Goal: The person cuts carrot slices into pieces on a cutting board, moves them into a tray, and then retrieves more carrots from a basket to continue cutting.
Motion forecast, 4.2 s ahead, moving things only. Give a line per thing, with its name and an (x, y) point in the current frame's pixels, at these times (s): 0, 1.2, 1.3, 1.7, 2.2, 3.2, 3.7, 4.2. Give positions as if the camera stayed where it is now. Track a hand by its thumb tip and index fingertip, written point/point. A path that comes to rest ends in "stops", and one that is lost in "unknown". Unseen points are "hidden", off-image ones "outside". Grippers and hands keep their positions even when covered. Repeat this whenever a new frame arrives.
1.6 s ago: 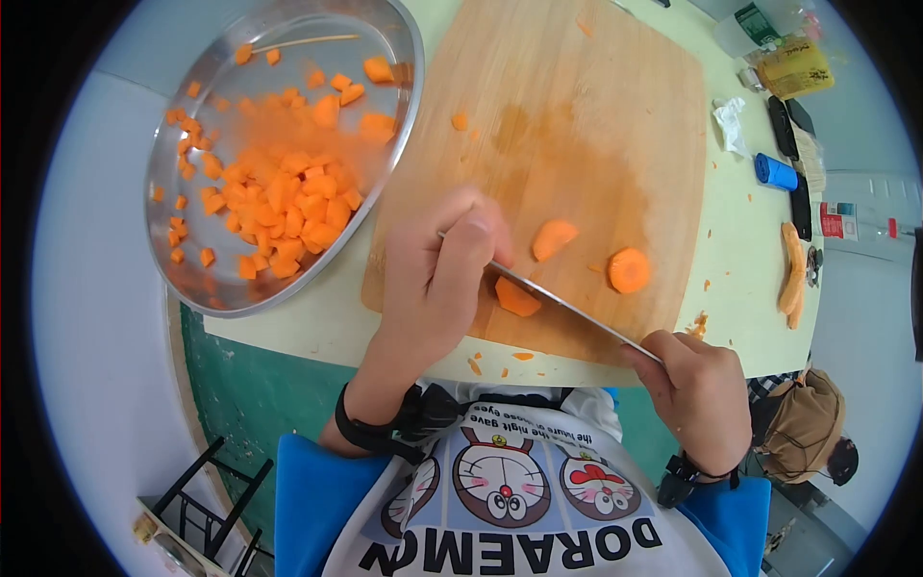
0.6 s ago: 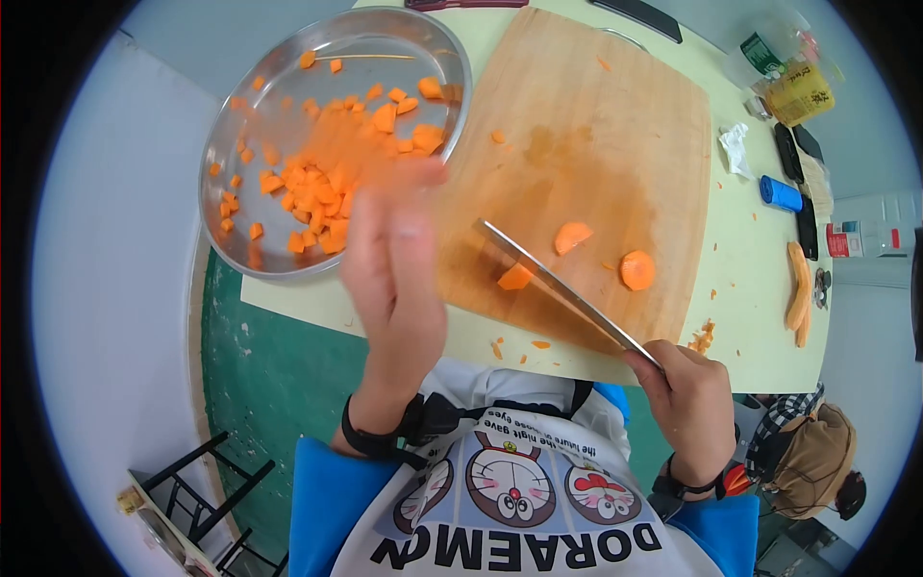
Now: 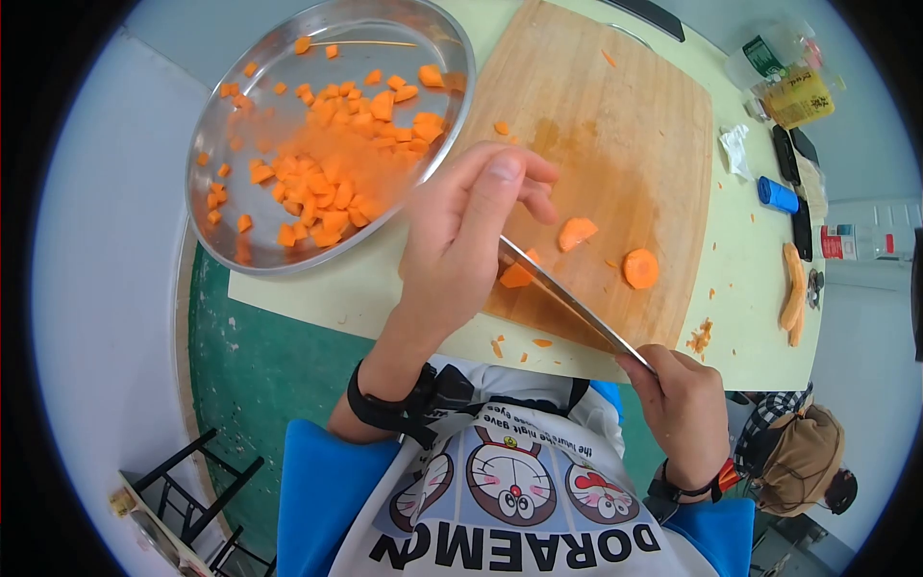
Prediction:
steel cleaver with black handle: (577, 307) (572, 297) (571, 295) (583, 298) (675, 276) (673, 297) (624, 327) (613, 324)
left hand: (501, 154)/(545, 178) (472, 191)/(517, 178) (472, 190)/(513, 181) (437, 176)/(466, 155) (531, 271)/(535, 241) (572, 265)/(558, 240) (587, 192)/(599, 179) (575, 189)/(599, 198)
right hand: (623, 364)/(647, 371) (629, 360)/(654, 357) (628, 357)/(654, 354) (643, 360)/(668, 367) (697, 353)/(707, 358) (699, 366)/(705, 372) (646, 376)/(667, 388) (639, 381)/(663, 390)

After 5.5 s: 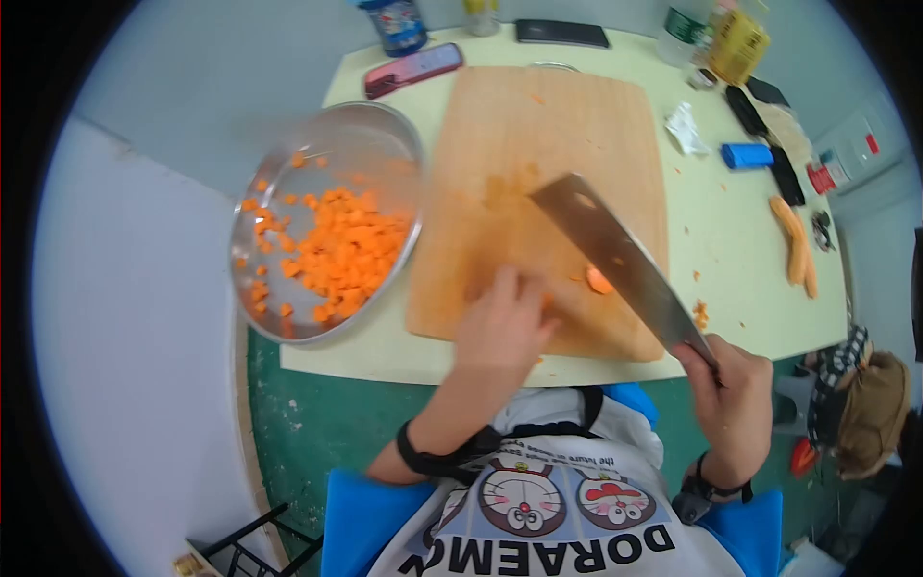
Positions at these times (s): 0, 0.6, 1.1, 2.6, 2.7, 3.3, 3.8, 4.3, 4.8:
steel cleaver with black handle: (635, 277) (681, 263) (700, 270) (554, 321) (551, 322) (546, 312) (624, 260) (642, 274) (586, 309)
round carrot slice: (598, 278) (598, 278) (586, 279) (526, 303) (526, 303) (526, 303) (526, 303) (531, 288) (536, 289)
left hand: (547, 311)/(539, 282) (376, 225)/(348, 197) (589, 301)/(581, 261) (468, 254)/(503, 249) (466, 253)/(502, 249) (463, 247)/(501, 250) (486, 317)/(492, 266) (537, 309)/(524, 269) (484, 217)/(509, 196)
right hand: (675, 354)/(689, 357) (712, 333)/(722, 345) (723, 338)/(731, 352) (619, 369)/(635, 358) (619, 372)/(633, 360) (614, 357)/(631, 350) (681, 338)/(696, 336) (687, 338)/(708, 351) (632, 358)/(657, 368)

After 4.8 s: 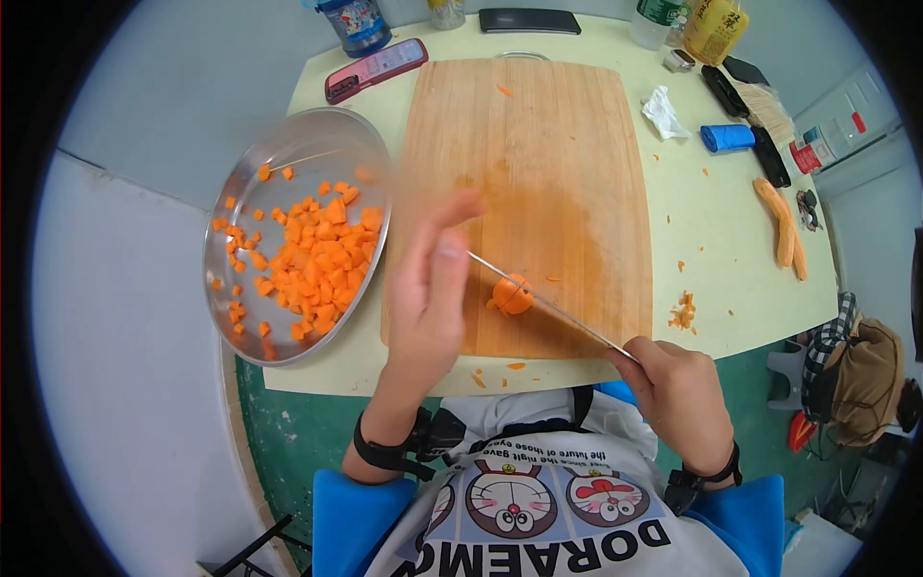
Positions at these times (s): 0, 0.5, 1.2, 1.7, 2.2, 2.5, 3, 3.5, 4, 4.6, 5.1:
steel cleaver with black handle: (565, 313) (545, 323) (537, 321) (539, 317) (534, 316) (535, 315) (584, 251) (583, 133) (546, 139) (545, 143) (565, 142)
round carrot slice: (512, 294) (512, 294) (512, 294) (512, 294) (512, 294) (512, 294) (512, 294) (524, 296) (513, 288) (416, 231) hidden
left hand: (446, 230)/(474, 202) (448, 227)/(491, 224) (445, 223)/(488, 228) (453, 219)/(491, 231) (446, 220)/(482, 228) (442, 221)/(477, 223) (447, 267)/(418, 226) (527, 309)/(517, 284) (513, 293)/(501, 271) (437, 239)/(420, 219) (295, 243)/(290, 230)
right hand: (617, 362)/(643, 371) (594, 377)/(624, 385) (591, 381)/(619, 388) (590, 378)/(621, 386) (616, 394)/(617, 378) (593, 373)/(618, 375) (644, 340)/(663, 353) (644, 181)/(653, 186) (567, 171)/(592, 152) (575, 183)/(601, 150) (704, 291)/(709, 292)

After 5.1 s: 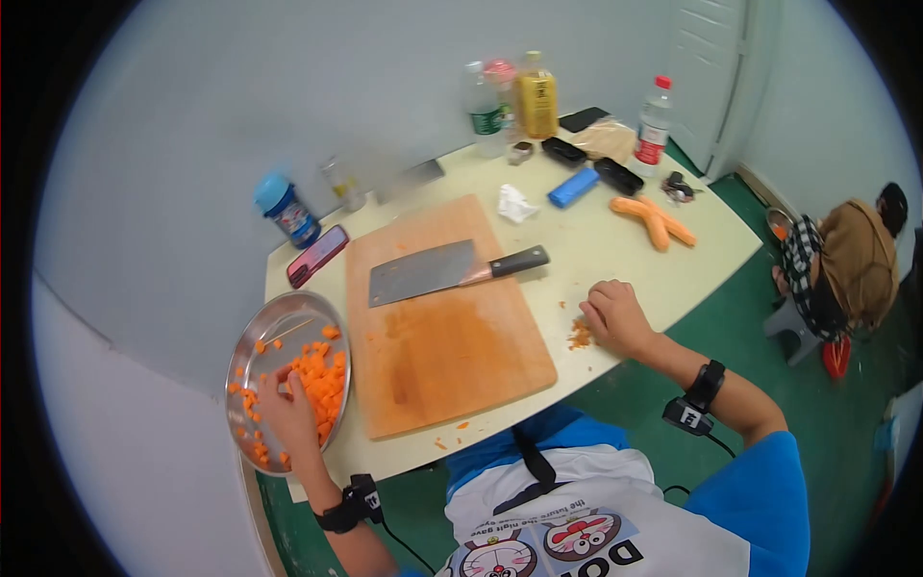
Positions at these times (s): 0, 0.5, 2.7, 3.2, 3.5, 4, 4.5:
left hand: (293, 375)/(288, 368) (366, 411)/(375, 408) (874, 409)/(865, 400) unknown
right hand: (582, 309)/(589, 308) (601, 290)/(605, 292) outside unknown

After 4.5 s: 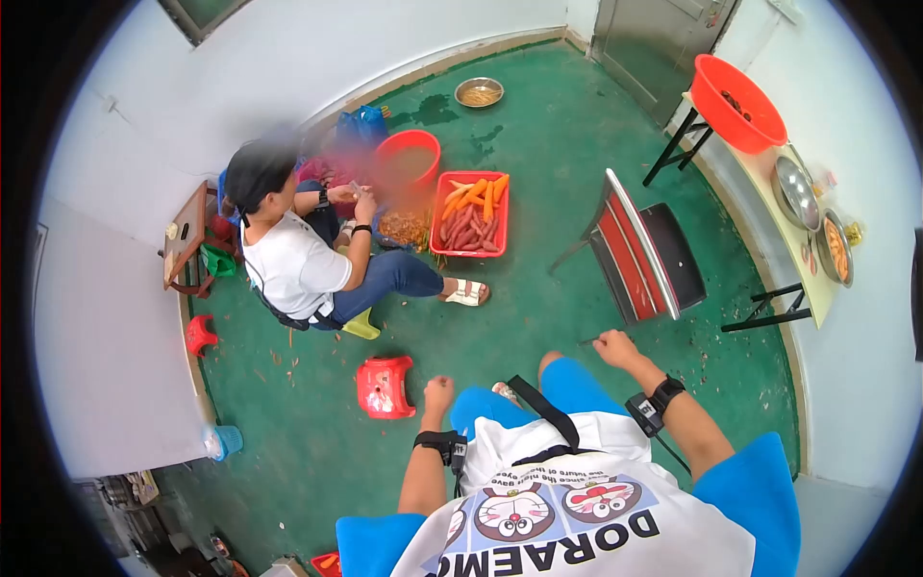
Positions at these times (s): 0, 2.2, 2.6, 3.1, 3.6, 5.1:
smaller peeled carrot: hidden hidden (470, 143) (713, 352) outside outside
large thick peeled carrot: hidden hidden (490, 156) (681, 384) outside outside

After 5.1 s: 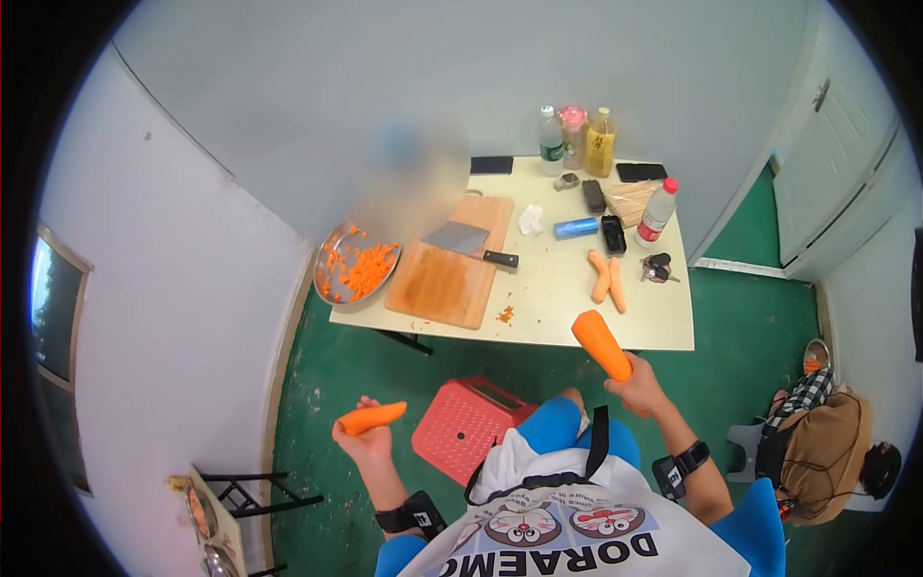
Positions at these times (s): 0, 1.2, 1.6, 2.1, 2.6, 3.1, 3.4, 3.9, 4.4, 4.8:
steel cleaver with black handle: (467, 242) (467, 242) (467, 242) (467, 242) (469, 241) (455, 237) (455, 234) (463, 263) (476, 275) (469, 277)
smaller peeled carrot: (372, 418) (431, 277) (433, 274) (435, 274) (427, 281) (421, 287) (420, 287) (422, 285) (432, 282) (436, 281)
large thick peeled carrot: (604, 349) (478, 206) stops
left hand: (336, 418)/(352, 403) (418, 268)/(423, 280) (419, 273)/(411, 289) (428, 282)/(425, 264) (423, 292)/(413, 283) (421, 297)/(412, 291) (422, 298)/(413, 293) (421, 296)/(412, 293) (428, 293)/(422, 281) (431, 292)/(434, 273)
right hand: (608, 385)/(611, 368) (479, 215)/(488, 203) (484, 217)/(492, 199) (489, 236)/(492, 228) (475, 260)/(487, 248) (461, 258)/(464, 238) (460, 260)/(464, 254) (463, 283)/(471, 285) (479, 288)/(487, 296) (482, 296)/(485, 293)

